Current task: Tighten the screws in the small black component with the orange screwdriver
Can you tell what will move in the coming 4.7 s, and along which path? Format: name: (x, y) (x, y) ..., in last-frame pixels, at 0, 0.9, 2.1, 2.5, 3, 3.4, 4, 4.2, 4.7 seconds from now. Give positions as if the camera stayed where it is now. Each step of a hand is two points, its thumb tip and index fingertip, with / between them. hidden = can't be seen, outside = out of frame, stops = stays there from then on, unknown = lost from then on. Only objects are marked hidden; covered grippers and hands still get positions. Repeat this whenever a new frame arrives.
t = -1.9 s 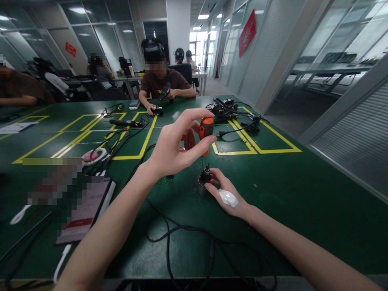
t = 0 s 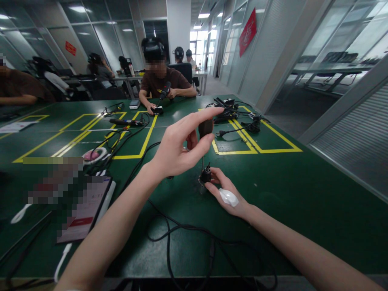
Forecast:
orange and black screwdriver: (205, 141) (205, 142) (207, 142) (207, 142) (206, 142) (202, 143) (197, 144) (200, 143) (204, 142)
left hand: (211, 137)/(225, 115) (217, 139)/(220, 116) (211, 135)/(216, 118) (208, 135)/(224, 117) (211, 136)/(215, 120) (214, 137)/(206, 122) (214, 137)/(212, 121) (208, 137)/(222, 112) (211, 136)/(225, 111)

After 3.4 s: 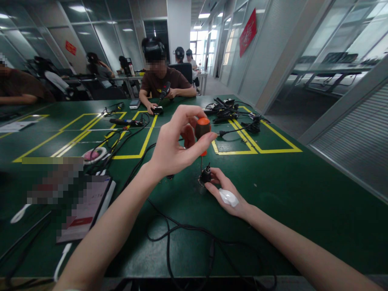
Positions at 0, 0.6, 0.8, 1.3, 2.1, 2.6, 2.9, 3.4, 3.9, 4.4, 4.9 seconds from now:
left hand: (214, 137)/(206, 122) (214, 137)/(212, 122) (208, 137)/(223, 112) (211, 136)/(225, 111) (212, 137)/(220, 120) (213, 141)/(223, 112) (213, 148)/(222, 117) (220, 153)/(212, 103) (215, 166)/(211, 155) (206, 165)/(207, 154) (204, 167)/(204, 162)

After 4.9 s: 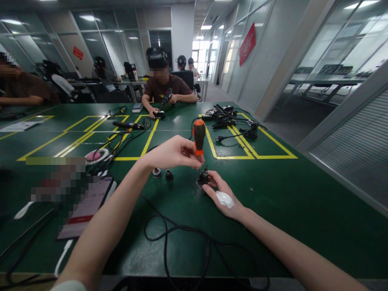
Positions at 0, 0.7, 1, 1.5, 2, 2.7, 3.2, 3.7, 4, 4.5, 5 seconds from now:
left hand: (202, 170)/(202, 165) (205, 151)/(211, 118) (209, 150)/(202, 100) (205, 145)/(212, 116) (202, 142)/(211, 122) (204, 143)/(208, 124) (201, 144)/(201, 127) stops

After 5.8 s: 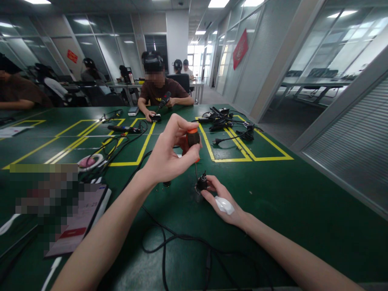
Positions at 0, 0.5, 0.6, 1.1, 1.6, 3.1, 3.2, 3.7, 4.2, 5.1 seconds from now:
left hand: (197, 147)/(197, 135) (196, 146)/(197, 133) (199, 147)/(200, 129) (201, 143)/(211, 127) (205, 146)/(213, 130) (206, 144)/(199, 148) (202, 144)/(204, 143) (202, 145)/(213, 132) (205, 146)/(207, 138) (204, 147)/(214, 128)

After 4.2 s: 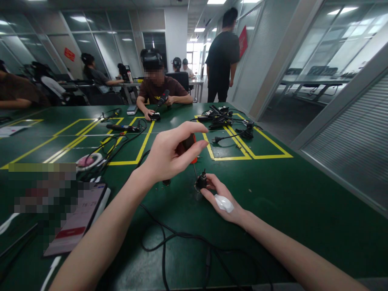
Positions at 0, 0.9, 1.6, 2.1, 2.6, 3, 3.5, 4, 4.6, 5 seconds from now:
orange and black screwdriver: (192, 152) (196, 150) (195, 151) (194, 152) (196, 152) (196, 152) (199, 149) (200, 149) (196, 149) (194, 148)
left hand: (204, 144)/(206, 136) (203, 145)/(213, 126) (206, 143)/(208, 129) (206, 144)/(205, 138) (208, 147)/(203, 139) (205, 148)/(215, 131) (210, 152)/(217, 125) (211, 155)/(219, 128) (202, 148)/(208, 133) (200, 148)/(206, 132)

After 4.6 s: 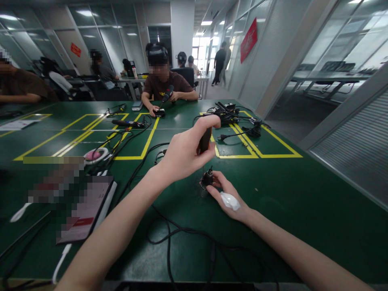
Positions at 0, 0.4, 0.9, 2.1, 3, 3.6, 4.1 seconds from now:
orange and black screwdriver: (204, 145) (201, 144) (202, 144) (205, 144) (212, 144) (208, 146) (207, 147)
left hand: (209, 144)/(217, 128) (207, 144)/(214, 127) (206, 144)/(215, 127) (204, 147)/(223, 121) (216, 150)/(239, 111) (214, 147)/(228, 120) (212, 143)/(224, 122)

